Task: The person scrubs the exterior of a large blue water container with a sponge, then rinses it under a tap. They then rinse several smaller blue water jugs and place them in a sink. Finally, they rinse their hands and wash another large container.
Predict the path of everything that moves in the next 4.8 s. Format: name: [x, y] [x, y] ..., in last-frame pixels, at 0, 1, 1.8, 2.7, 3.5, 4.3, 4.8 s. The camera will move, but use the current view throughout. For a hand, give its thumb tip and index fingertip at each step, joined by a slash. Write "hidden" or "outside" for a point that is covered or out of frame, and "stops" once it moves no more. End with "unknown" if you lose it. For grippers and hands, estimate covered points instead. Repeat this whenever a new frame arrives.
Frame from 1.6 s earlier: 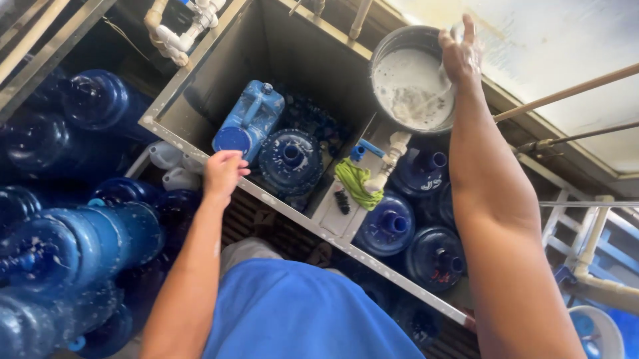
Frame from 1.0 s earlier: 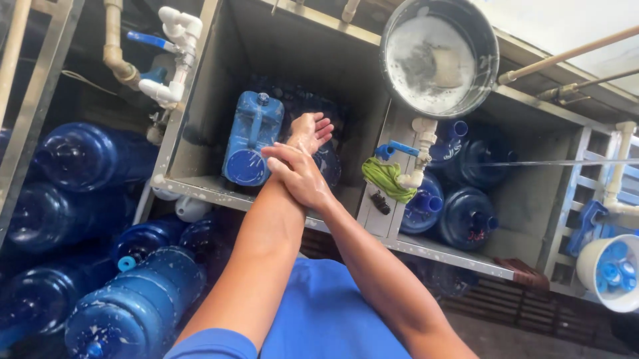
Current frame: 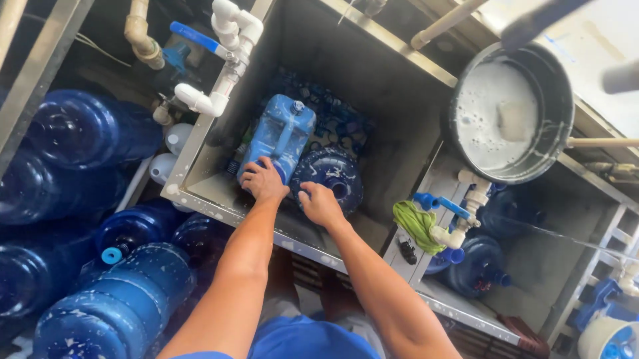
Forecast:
wide blue screw cap: [268, 174] [251, 171] [339, 190] outside [630, 303] [614, 255] [612, 249]
left hand: [283, 191]/[259, 156] [242, 155]/[242, 185] [314, 158]/[326, 143] outside outside/[638, 218] [577, 217]/[570, 223] [569, 218]/[562, 217]
right hand: [300, 193]/[301, 184] [279, 158]/[274, 143] [349, 164]/[341, 153] outside [632, 280]/[601, 272] [581, 225]/[574, 218] [585, 224]/[576, 218]

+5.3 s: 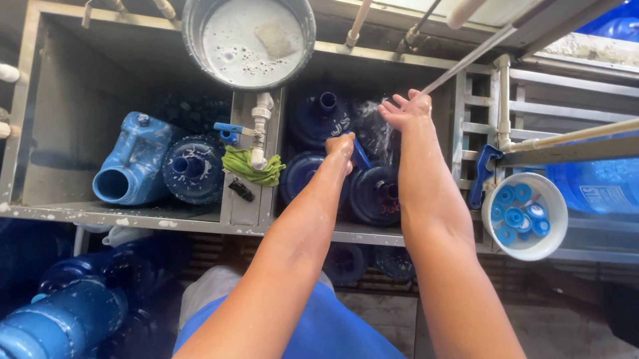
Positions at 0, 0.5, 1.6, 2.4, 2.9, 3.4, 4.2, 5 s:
wide blue screw cap: [359, 153] [379, 121] hidden hidden [379, 123] [345, 157] [354, 155] [397, 158]
left hand: [355, 133]/[355, 137] [364, 103]/[368, 115] [401, 109]/[394, 105] [397, 77]/[405, 82] [383, 115]/[389, 120] [345, 149]/[344, 151] [354, 151]/[346, 147] [391, 102]/[398, 110]
right hand: [416, 91]/[409, 91] [407, 92]/[400, 88] [418, 87]/[409, 83] [426, 83]/[411, 78] [407, 89]/[401, 84] [419, 104]/[408, 98] [412, 110]/[396, 105] [413, 143]/[395, 140]

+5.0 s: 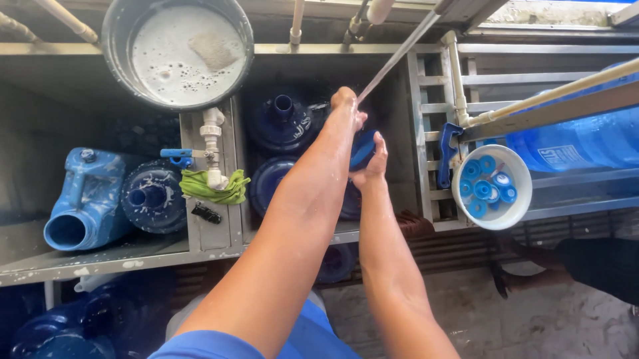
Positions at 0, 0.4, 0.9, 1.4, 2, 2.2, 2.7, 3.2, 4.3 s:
wide blue screw cap: [363, 150] [349, 194] [348, 152] [351, 106] [344, 111] [344, 113] [339, 134] [315, 132] [333, 158]
left hand: [348, 93]/[356, 100] [349, 84]/[357, 87] [352, 84]/[357, 88] [343, 104]/[342, 106] [333, 105]/[331, 99] [332, 107]/[326, 99] [329, 121]/[328, 121] [306, 123]/[295, 116] [319, 153]/[325, 147]
right hand: [376, 133]/[358, 131] [341, 189]/[356, 188] [351, 160]/[349, 157] [356, 99]/[359, 95] [357, 100]/[355, 104] [363, 99]/[358, 103] [364, 89]/[352, 90] [366, 93]/[359, 90] [357, 98]/[348, 95]

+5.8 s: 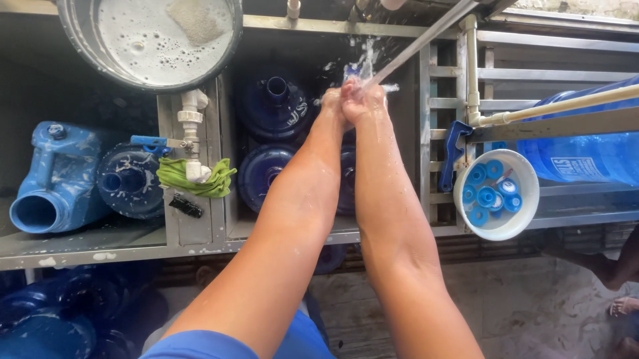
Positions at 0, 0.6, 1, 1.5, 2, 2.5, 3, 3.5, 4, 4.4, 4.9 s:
wide blue screw cap: [351, 78] [333, 84] [336, 81] [340, 84] [329, 80] [287, 174] [276, 187] [348, 160] [486, 198] [502, 201] [502, 201]
left hand: [346, 86]/[352, 83] [332, 92]/[342, 86] [340, 83]/[345, 84] [342, 88]/[346, 90] [335, 90]/[341, 94] [290, 184]/[278, 188] [267, 198]/[253, 175] [328, 158]/[328, 150] [322, 80]/[329, 96] [326, 82]/[329, 87] [328, 90]/[331, 90]
right hand: [366, 81]/[358, 77] [356, 74]/[343, 74] [367, 80]/[359, 78] [373, 82]/[360, 79] [367, 91]/[350, 89] [366, 73]/[338, 87] [362, 82]/[351, 75] [364, 166]/[365, 158] [485, 210]/[488, 208] [400, 120]/[396, 117] [371, 30]/[378, 24]

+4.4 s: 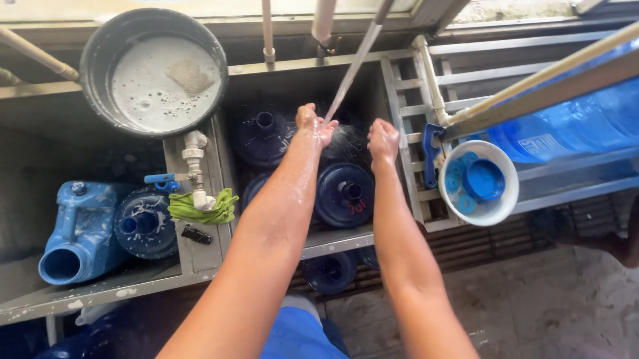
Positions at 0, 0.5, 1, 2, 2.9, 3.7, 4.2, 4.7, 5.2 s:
large round soapy blue water jug: [146, 224] [146, 224] [146, 224] [146, 224] [146, 224] [146, 224] [102, 244] outside outside
left hand: [312, 105]/[315, 111] [315, 113]/[318, 113] [318, 116]/[321, 118] [322, 120]/[326, 120] [316, 102]/[315, 107] [146, 230]/[136, 216] [83, 253]/[79, 234] outside outside
right hand: [378, 123]/[375, 122] [340, 59]/[346, 54] [334, 46]/[336, 47] [340, 64]/[346, 36] [314, 94]/[314, 98] [110, 228]/[111, 232] [144, 255]/[150, 252] [125, 263]/[138, 254] [255, 267]/[233, 252]

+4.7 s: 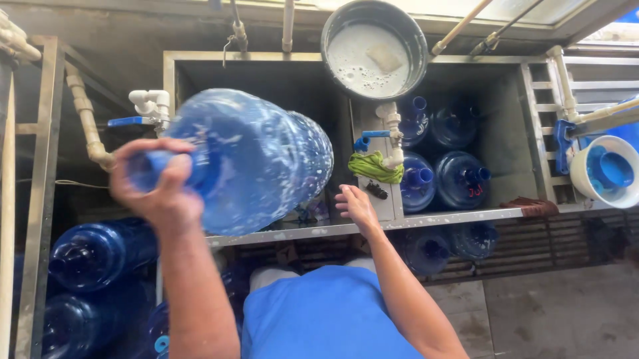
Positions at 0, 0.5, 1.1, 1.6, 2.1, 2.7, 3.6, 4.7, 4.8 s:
large round soapy blue water jug: [250, 162] [445, 134] [461, 127] [469, 140] [469, 140] [469, 140] [469, 140] [517, 132] [521, 133]
left hand: [181, 161]/[155, 146] [335, 117]/[313, 90] [403, 117]/[406, 122] [436, 148]/[432, 148] [444, 192]/[445, 191] [438, 201]/[440, 201] [442, 151]/[441, 145] [463, 150]/[459, 140] [467, 151]/[462, 149]
right hand: [346, 188]/[341, 187] [487, 187]/[451, 182] [496, 206]/[474, 199] [477, 192]/[459, 186] [468, 225]/[452, 214] [459, 232]/[445, 221] [487, 138]/[475, 137] [477, 42]/[476, 43] [478, 47]/[479, 43]

